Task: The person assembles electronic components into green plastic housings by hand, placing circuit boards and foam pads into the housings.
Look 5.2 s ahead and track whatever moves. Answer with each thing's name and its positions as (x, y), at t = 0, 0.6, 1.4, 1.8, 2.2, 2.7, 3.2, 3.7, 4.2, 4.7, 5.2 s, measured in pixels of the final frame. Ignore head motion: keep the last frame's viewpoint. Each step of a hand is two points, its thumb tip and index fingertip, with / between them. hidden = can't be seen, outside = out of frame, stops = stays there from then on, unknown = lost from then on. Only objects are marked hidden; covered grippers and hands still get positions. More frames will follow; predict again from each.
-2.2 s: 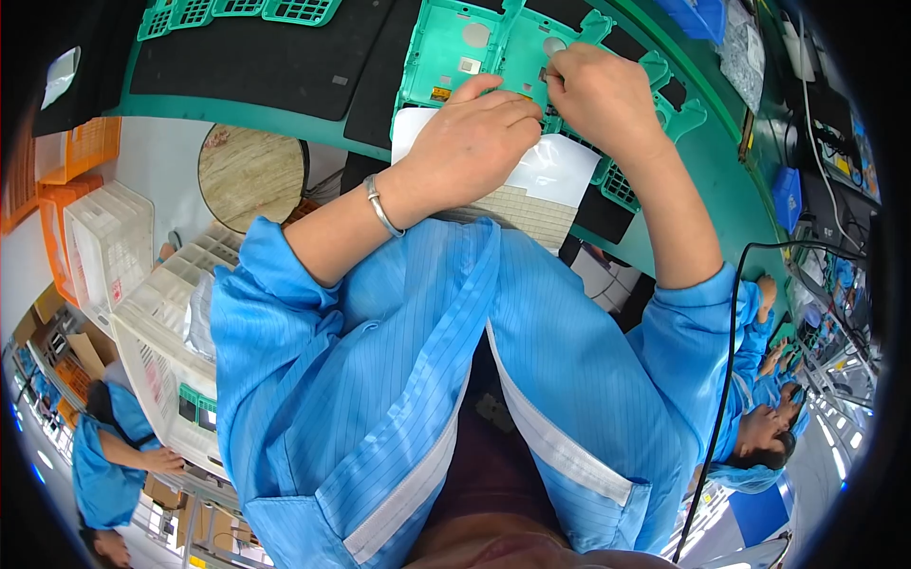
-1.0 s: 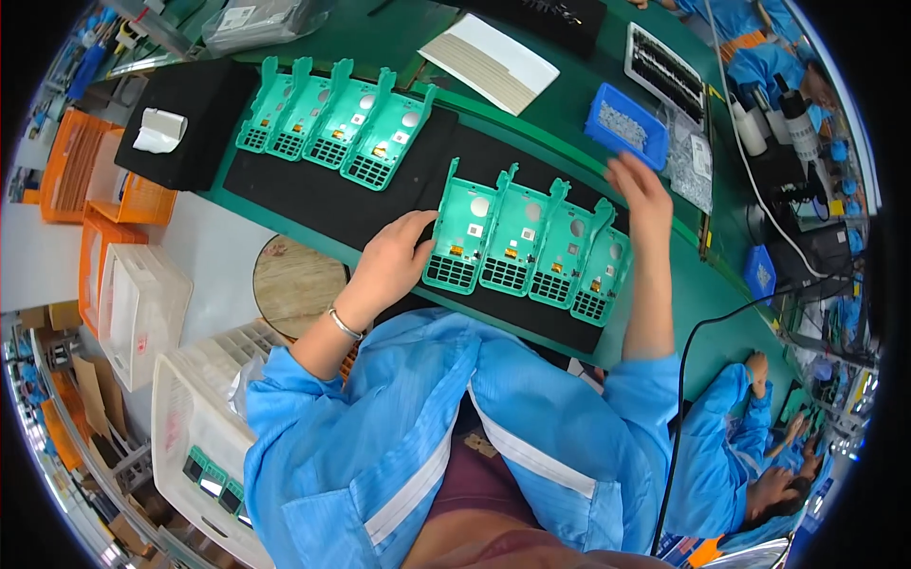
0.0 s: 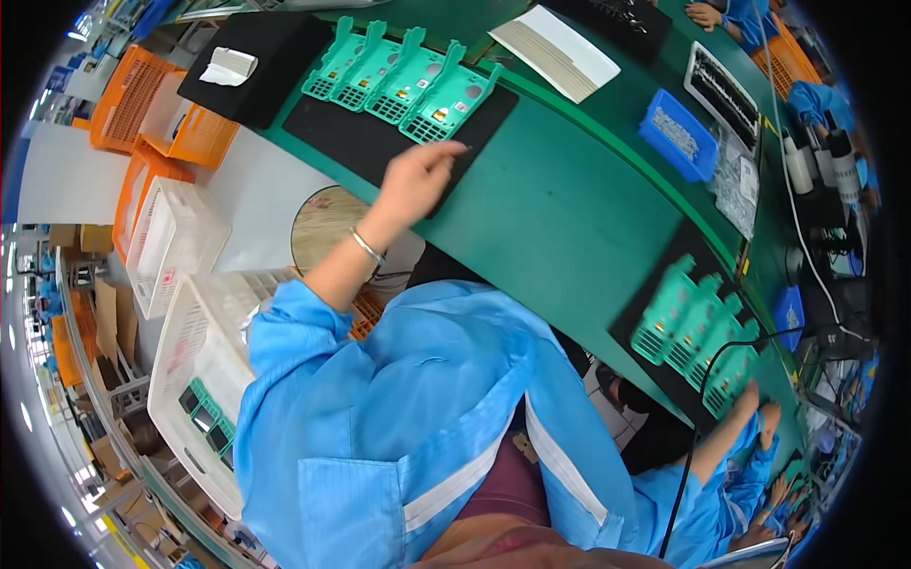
black mat tray: (683, 327) (662, 300) (662, 300) (662, 300) (662, 300) (662, 300) (662, 300) hidden hidden hidden hidden
black mat tray: (396, 114) (346, 120) (387, 146) stops
green plastic housing: (693, 331) (672, 310) (672, 310) (672, 310) (672, 310) (672, 310) hidden hidden hidden hidden hidden
green plastic housing: (716, 356) (680, 311) (680, 311) (680, 311) (680, 311) (680, 311) hidden hidden hidden hidden hidden
green plastic housing: (735, 374) (700, 332) (700, 332) (700, 332) (700, 332) (700, 332) hidden hidden hidden hidden hidden
green plastic housing: (332, 64) (289, 60) (315, 87) stops
green plastic housing: (363, 71) (316, 70) (349, 89) stops
green plastic housing: (403, 83) (352, 79) (386, 92) stops
green plastic housing: (447, 102) (395, 98) (409, 90) stops
handful of small grey parts: hidden hidden hidden (488, 29) (369, 112) (330, 139) (304, 151) (300, 146) (302, 144) (304, 142) (311, 143)
left hand: (433, 164)/(442, 149) (277, 77)/(264, 67) (293, 108)/(282, 79) (358, 44)/(379, 42) (380, 82)/(413, 89) (340, 111)/(364, 107) (312, 123)/(333, 119) (312, 119)/(328, 116) (316, 121)/(325, 122) (317, 121)/(328, 120) (325, 118)/(344, 117)
right hand: (735, 333)/(732, 328) (670, 224)/(671, 214) (510, 35)/(518, 30) (483, 19)/(488, 22) (373, 109)/(369, 98) (384, 122)/(385, 117) (423, 93)/(420, 87) (424, 89)/(427, 88) (402, 88)/(403, 86) (404, 85)/(410, 84) (405, 84)/(411, 86)

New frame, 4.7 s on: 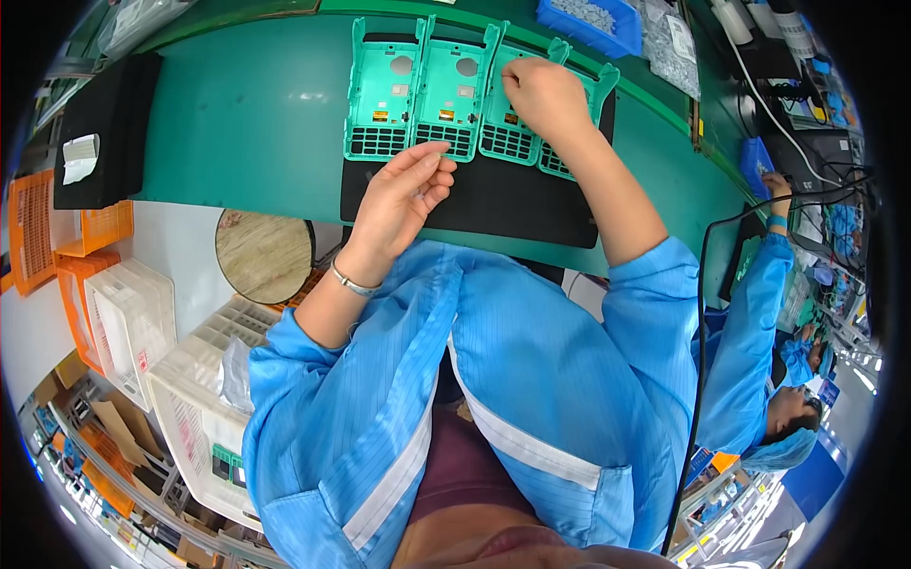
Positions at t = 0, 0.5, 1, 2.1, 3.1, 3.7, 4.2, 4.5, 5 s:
green plastic housing: (507, 108) (507, 108) (507, 108) (594, 101) (525, 113) (513, 109) stops
left hand: (431, 156)/(443, 150) (442, 150)/(461, 141) (444, 149)/(463, 147) (430, 133)/(451, 141) (419, 141)/(439, 147) (462, 163)/(479, 166) (472, 177)/(487, 166) (480, 185)/(500, 184) (499, 168)/(512, 158)
right hand: (509, 80)/(512, 77) (510, 78)/(513, 78) (510, 78)/(514, 71) (628, 155)/(626, 135) (532, 192)/(528, 179) (583, 90)/(579, 78) (571, 84)/(577, 82) (570, 97)/(577, 107) (560, 107)/(568, 122)

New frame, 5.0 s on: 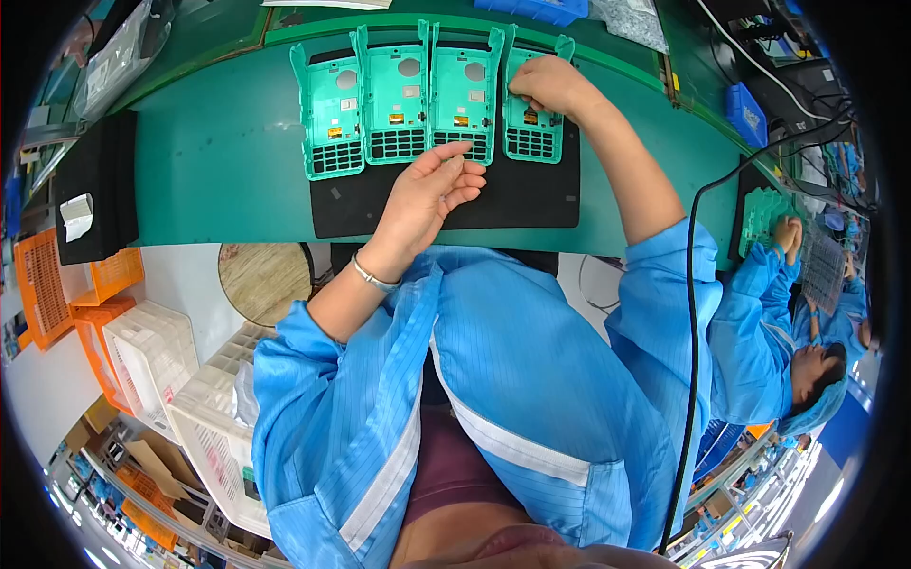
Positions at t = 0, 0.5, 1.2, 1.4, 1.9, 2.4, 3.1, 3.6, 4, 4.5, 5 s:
handful of small grey parts: hidden hidden hidden hidden hidden (383, 179) hidden hidden hidden hidden (339, 183)
left hand: (457, 160)/(471, 148) (427, 148)/(439, 142) (392, 137)/(408, 127) (390, 135)/(406, 124) (392, 137)/(405, 134) (381, 136)/(402, 121) (353, 148)/(367, 140) (350, 151)/(359, 141) (348, 141)/(358, 134) (351, 140)/(363, 132) (324, 149)/(342, 127)
right hand: (516, 87)/(527, 101) (527, 103)/(517, 90) (448, 138)/(441, 130) (441, 136)/(436, 129) (433, 144)/(431, 134) (456, 93)/(463, 94) (453, 91)/(458, 89) (453, 93)/(456, 94) (466, 106)/(451, 91) (394, 133)/(393, 122) (392, 89)/(400, 89)

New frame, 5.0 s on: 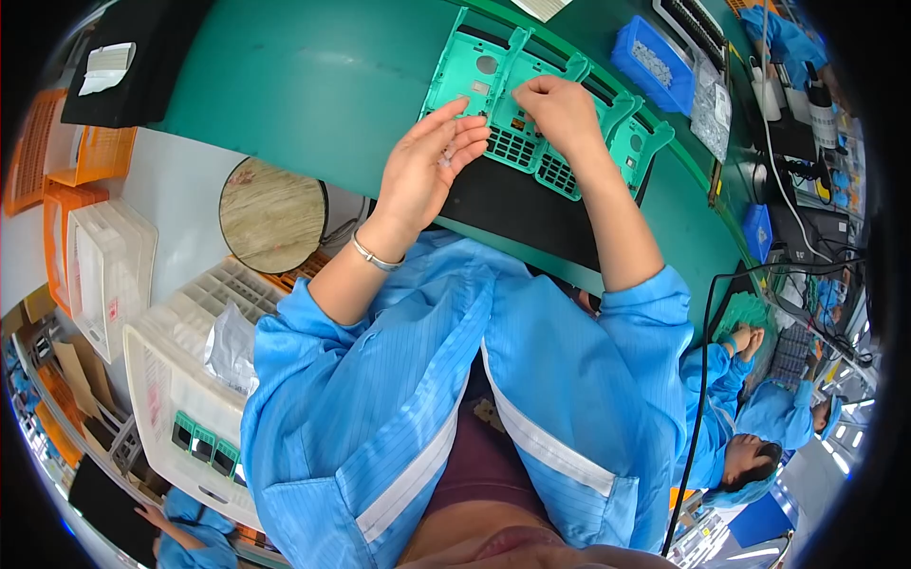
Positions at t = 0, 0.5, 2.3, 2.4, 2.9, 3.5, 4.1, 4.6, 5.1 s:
black mat tray: (535, 162) (535, 162) (535, 162) (535, 162) (535, 162) (535, 162) (535, 162) (535, 162) (565, 207)
green plastic housing: (465, 83) (465, 83) (465, 83) (465, 83) (465, 83) (465, 83) (465, 83) (465, 83) (499, 146)
green plastic housing: (521, 111) (521, 111) (521, 111) (521, 111) (521, 111) (521, 111) (521, 111) (521, 111) (557, 165)
green plastic housing: (568, 147) (568, 147) (568, 147) (568, 147) (568, 147) (568, 147) (568, 147) (568, 147) (610, 188)
green plastic housing: (633, 154) (633, 154) (633, 154) (633, 154) (633, 154) (633, 154) (633, 154) (633, 154) (653, 204)
handful of small grey parts: (446, 156) (412, 156) hidden hidden hidden hidden hidden hidden hidden
left hand: (450, 118)/(470, 106) (419, 117)/(432, 110) (407, 101)/(416, 100) (411, 106)/(421, 104) (404, 98)/(421, 94) (423, 103)/(436, 94) (425, 107)/(433, 91) (417, 101)/(423, 88) (417, 142)/(431, 130)
right hand: (520, 95)/(520, 96) (514, 91)/(519, 100) (504, 111)/(498, 95) (459, 113)/(458, 107) (460, 77)/(461, 79) (456, 75)/(462, 72) (458, 105)/(455, 86) (642, 208)/(647, 196) (656, 244)/(678, 230)

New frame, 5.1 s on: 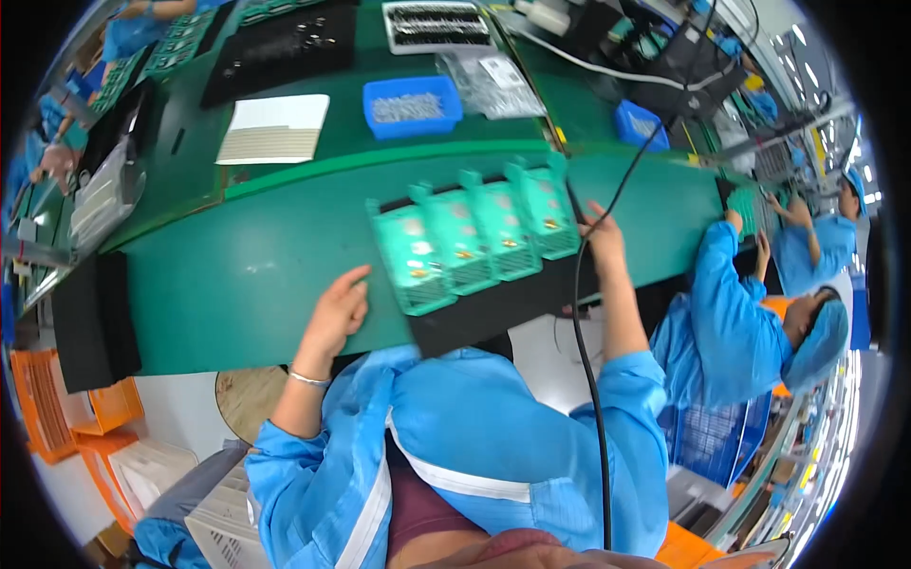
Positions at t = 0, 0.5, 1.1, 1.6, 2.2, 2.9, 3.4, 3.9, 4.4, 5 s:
black mat tray: (487, 262) (606, 252) (678, 231) stops
green plastic housing: (413, 256) (566, 244) (660, 226) stops
green plastic housing: (458, 240) (593, 231) (674, 217) stops
green plastic housing: (504, 228) (616, 212) (687, 209) stops
green plastic housing: (547, 211) (647, 212) (698, 201) stops
left hand: (364, 285)/(370, 271) (339, 257)/(354, 255) outside outside (335, 242)/(348, 243) (329, 233)/(338, 219) (349, 213)/(362, 200) (356, 223)/(365, 213) (364, 222)/(368, 217) (366, 221)/(371, 215)
right hand: (583, 230)/(593, 206) (616, 223)/(614, 202) (432, 279)/(416, 268) (394, 291)/(382, 281) (380, 291)/(375, 283) (384, 249)/(376, 241) (393, 252)/(385, 241) stops

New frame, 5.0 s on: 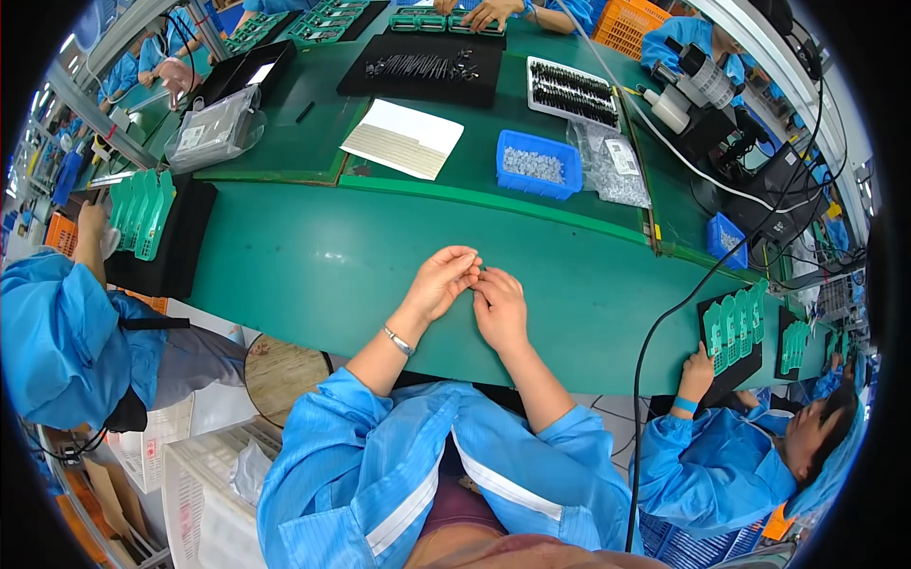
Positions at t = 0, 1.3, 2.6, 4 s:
right hand: (481, 292)/(477, 284) (483, 295)/(478, 290) (480, 299)/(473, 295) (511, 301)/(505, 293)

